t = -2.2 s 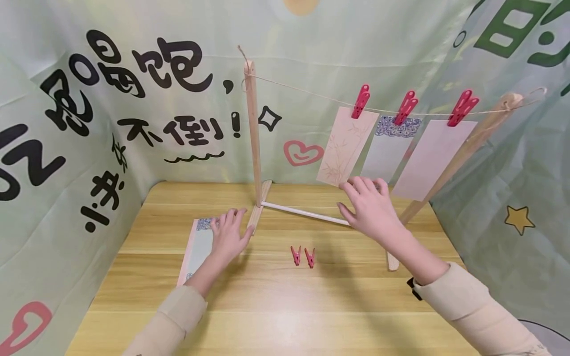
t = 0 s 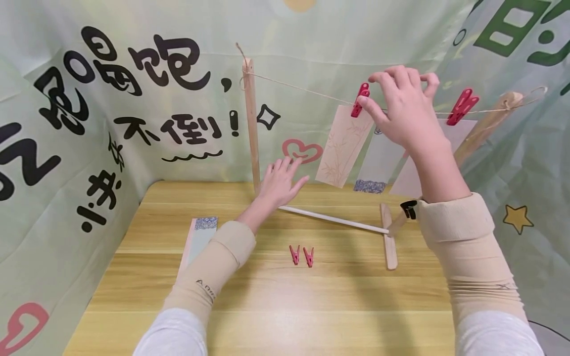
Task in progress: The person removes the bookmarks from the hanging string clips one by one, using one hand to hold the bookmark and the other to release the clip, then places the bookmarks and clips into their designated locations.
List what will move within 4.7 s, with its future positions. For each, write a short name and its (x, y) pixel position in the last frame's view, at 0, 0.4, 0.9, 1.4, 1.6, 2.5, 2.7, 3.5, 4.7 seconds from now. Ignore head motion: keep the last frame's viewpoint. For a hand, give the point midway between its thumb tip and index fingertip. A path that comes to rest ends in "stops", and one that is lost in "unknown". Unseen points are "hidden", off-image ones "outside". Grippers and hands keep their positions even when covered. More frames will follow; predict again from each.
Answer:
pink floral bookmark: (345, 146) (345, 146) (345, 146) (341, 149) (341, 149) (341, 150) (340, 150) (334, 151) (320, 162)
red clothespin: (360, 100) (360, 100) (360, 101) (360, 103) (360, 104) (361, 105) (360, 105) (374, 92) (374, 115)
left hand: (310, 168) (320, 166) (325, 165) (325, 167) (324, 169) (322, 173) (323, 173) (317, 176) (302, 186)
right hand: (371, 88) (370, 87) (365, 91) (367, 91) (367, 92) (368, 92) (368, 93) (384, 76) (382, 110)

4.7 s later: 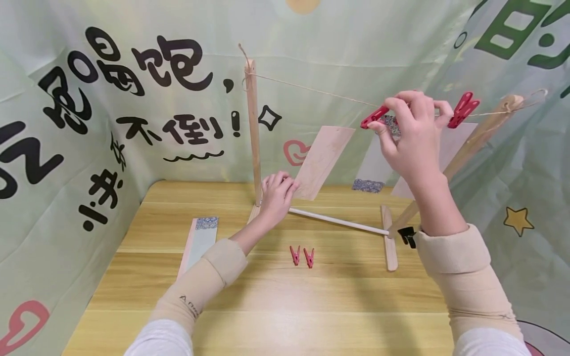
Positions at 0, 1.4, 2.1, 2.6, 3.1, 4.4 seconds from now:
pink floral bookmark: (322, 163) (286, 193) (269, 204) (257, 213) (246, 221) (226, 238)
red clothespin: (375, 117) (354, 174) (345, 192) (342, 204) (339, 214) (332, 241)
left hand: (303, 187) (273, 215) (259, 228) (248, 238) (238, 245) (218, 262)
right hand: (383, 111) (352, 177) (345, 194) (341, 206) (338, 219) (331, 242)

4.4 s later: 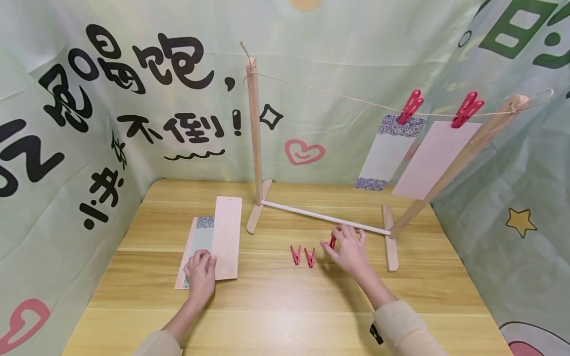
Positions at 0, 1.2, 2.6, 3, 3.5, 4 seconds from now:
pink floral bookmark: (226, 237) (212, 248) stops
red clothespin: (333, 241) (330, 251) (327, 254) hidden hidden hidden
left hand: (218, 262) (203, 266) (199, 267) stops
right hand: (332, 242) (330, 253) (330, 255) (330, 254) stops

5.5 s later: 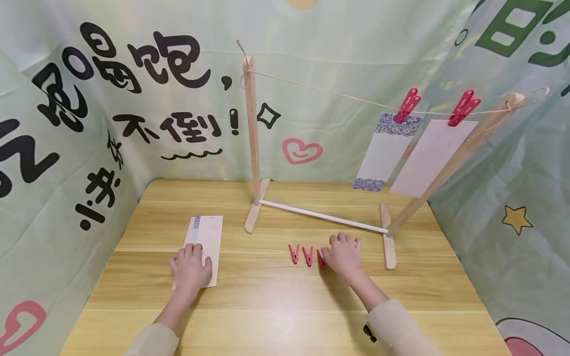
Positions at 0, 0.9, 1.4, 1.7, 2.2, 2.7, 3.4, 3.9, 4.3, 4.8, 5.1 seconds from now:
left hand: (207, 254) (246, 228) (269, 212) (283, 206) (306, 198) (329, 189) (341, 184) (354, 183) (362, 181) (365, 181) (365, 185)
right hand: (332, 248) (355, 216) (370, 199) (380, 186) (401, 158) (416, 127) (421, 98) (421, 92) stops

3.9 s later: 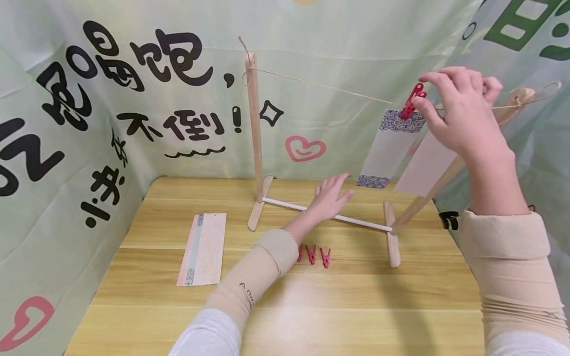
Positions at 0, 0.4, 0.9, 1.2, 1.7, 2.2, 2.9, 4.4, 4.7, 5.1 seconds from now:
white bookmark with blue patterned ends: (388, 150) (388, 150) (387, 153) (388, 154) (388, 155) (386, 153) (380, 153) (342, 154) (333, 160) (323, 168)
red clothespin: (411, 102) (411, 102) (412, 104) (412, 104) (412, 105) (411, 105) (417, 93) (426, 102) (419, 114) (405, 130)
left hand: (358, 181) (365, 179) (368, 179) (369, 183) (367, 185) (366, 184) (359, 182) (327, 183) (318, 188) (310, 195)
right hand: (426, 88) (425, 88) (428, 88) (428, 88) (428, 89) (424, 89) (437, 74) (443, 92) (433, 108) (417, 126)

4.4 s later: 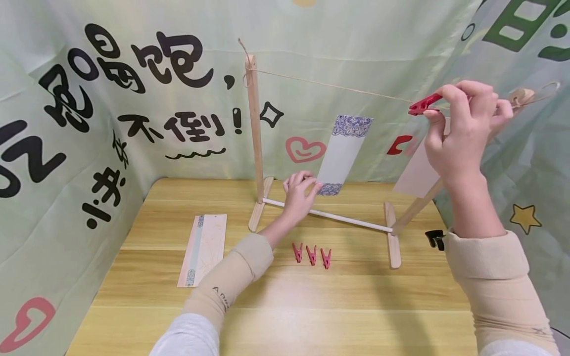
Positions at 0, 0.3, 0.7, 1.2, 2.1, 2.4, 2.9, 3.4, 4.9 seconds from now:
white bookmark with blue patterned ends: (342, 155) (332, 162) (323, 170) (309, 179) (288, 199) (278, 202) (264, 211) (249, 219) (225, 239)
red clothespin: (425, 104) (417, 116) (405, 132) (386, 155) (365, 189) (361, 196) (358, 208) (352, 220) (350, 242)
left hand: (327, 184) (318, 189) (310, 196) (297, 205) (278, 225) (270, 228) (257, 237) (245, 244) (218, 263)
right hand: (442, 94) (432, 110) (416, 128) (394, 155) (372, 188) (367, 195) (362, 207) (355, 220) (350, 243)

